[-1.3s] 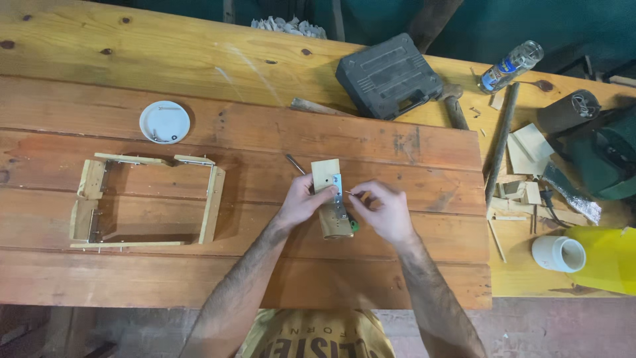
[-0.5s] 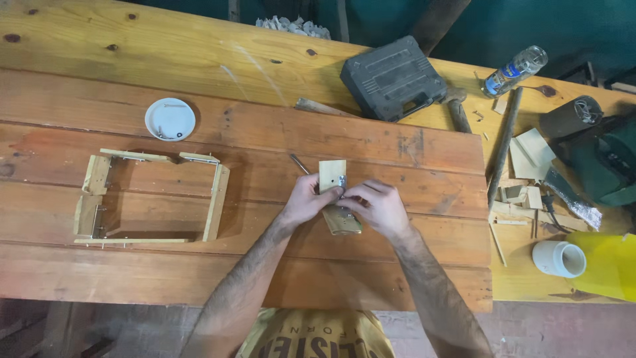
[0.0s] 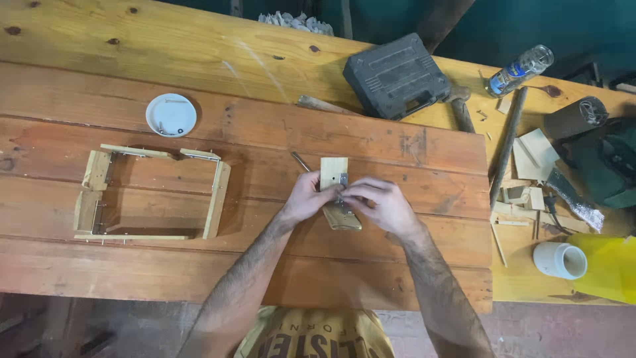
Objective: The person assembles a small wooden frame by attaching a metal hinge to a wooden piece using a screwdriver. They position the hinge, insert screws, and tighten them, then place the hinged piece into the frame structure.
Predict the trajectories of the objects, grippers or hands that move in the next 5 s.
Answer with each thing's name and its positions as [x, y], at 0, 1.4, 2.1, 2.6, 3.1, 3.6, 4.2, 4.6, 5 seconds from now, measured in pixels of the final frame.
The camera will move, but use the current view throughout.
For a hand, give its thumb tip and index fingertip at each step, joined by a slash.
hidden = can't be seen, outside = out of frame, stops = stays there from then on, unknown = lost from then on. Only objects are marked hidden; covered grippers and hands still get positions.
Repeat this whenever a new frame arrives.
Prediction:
wooden piece with metal hinge: [338, 196] [337, 198] [331, 192] [319, 180] [306, 168] [307, 168] stops
black-handled screwdriver: [304, 165] [304, 165] [304, 165] [341, 190] [363, 173] [353, 177] stops
left hand: [341, 192]/[338, 189] [344, 193]/[344, 189] [340, 182]/[335, 180] [328, 166]/[324, 163] [304, 152]/[303, 145] [299, 151]/[301, 161] stops
right hand: [344, 198]/[343, 196] [341, 201]/[340, 194] [351, 194]/[349, 187] [346, 204]/[352, 190] [383, 188]/[385, 179] [367, 191]/[370, 180] [373, 189]/[374, 180] [373, 190]/[377, 183] [374, 191]/[380, 185]

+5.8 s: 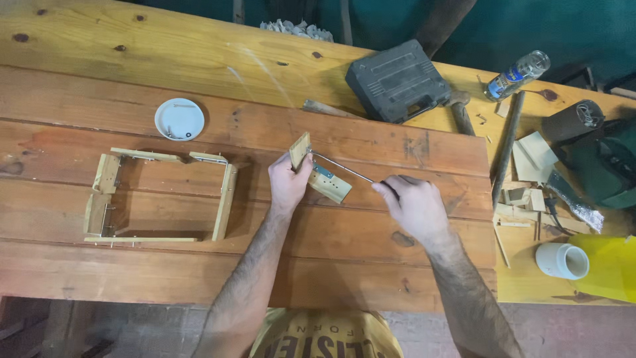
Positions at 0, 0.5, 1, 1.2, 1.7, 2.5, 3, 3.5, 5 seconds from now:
right hand: [377, 187]/[385, 191] [373, 197]/[387, 189] [377, 188]/[387, 194] [372, 198]/[385, 188] [372, 192]/[379, 191] [374, 191]/[382, 196] [369, 198]/[384, 191] stops

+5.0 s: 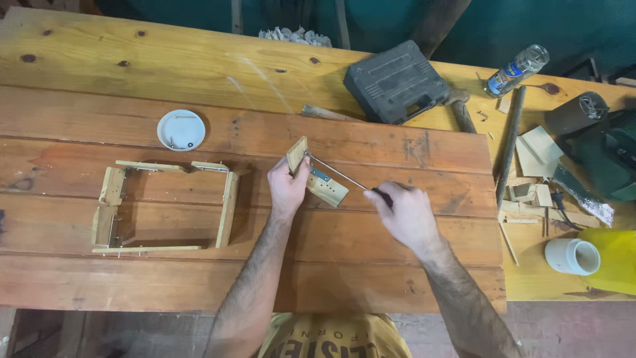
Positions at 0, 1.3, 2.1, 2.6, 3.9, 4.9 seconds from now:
left hand: [306, 159]/[308, 163] [308, 158]/[311, 159] [310, 158]/[312, 157] [309, 158]/[311, 159] [304, 155]/[306, 152] [303, 155]/[304, 148]
right hand: [370, 195]/[379, 199] [366, 201]/[381, 190] [375, 195]/[382, 208] [377, 198]/[379, 189] [378, 206]/[377, 195] [367, 211]/[374, 195]

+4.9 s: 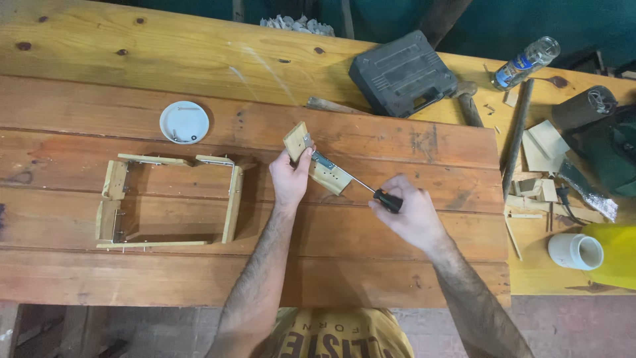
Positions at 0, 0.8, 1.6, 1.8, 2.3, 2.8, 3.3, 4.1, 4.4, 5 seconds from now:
right hand: [375, 207]/[382, 191] [382, 193]/[383, 190] [381, 197]/[385, 194] [380, 193]/[379, 204] [378, 197]/[381, 205] [379, 197]/[385, 201] [374, 200]/[385, 200] [378, 202]/[388, 197] [373, 206]/[380, 204] [377, 196]/[379, 205]

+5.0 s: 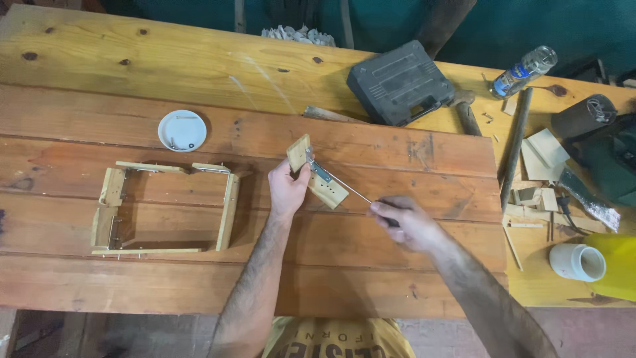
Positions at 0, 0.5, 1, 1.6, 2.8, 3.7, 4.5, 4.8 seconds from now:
right hand: [372, 205]/[375, 214] [373, 204]/[373, 216] [374, 211]/[380, 202] [379, 208]/[385, 200] [374, 210]/[382, 205] [364, 212]/[372, 205] [372, 209]/[383, 204] [362, 214]/[374, 201]

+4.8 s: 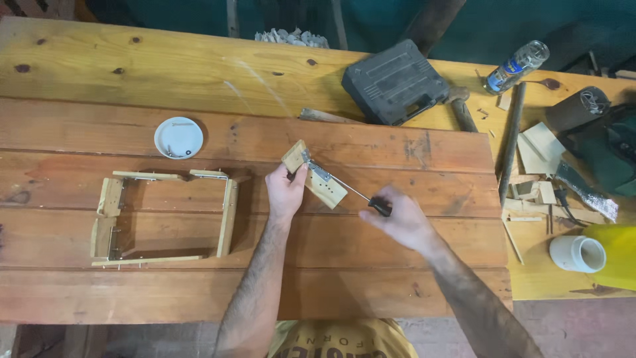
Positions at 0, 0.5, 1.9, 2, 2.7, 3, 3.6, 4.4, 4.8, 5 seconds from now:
right hand: [362, 214]/[373, 200] [371, 208]/[374, 222] [367, 217]/[373, 202] [376, 211]/[376, 202] [375, 211]/[381, 204] [373, 217]/[380, 201] [371, 214]/[377, 207] [369, 211]/[373, 212] [368, 214]/[373, 205] [370, 209]/[371, 209]

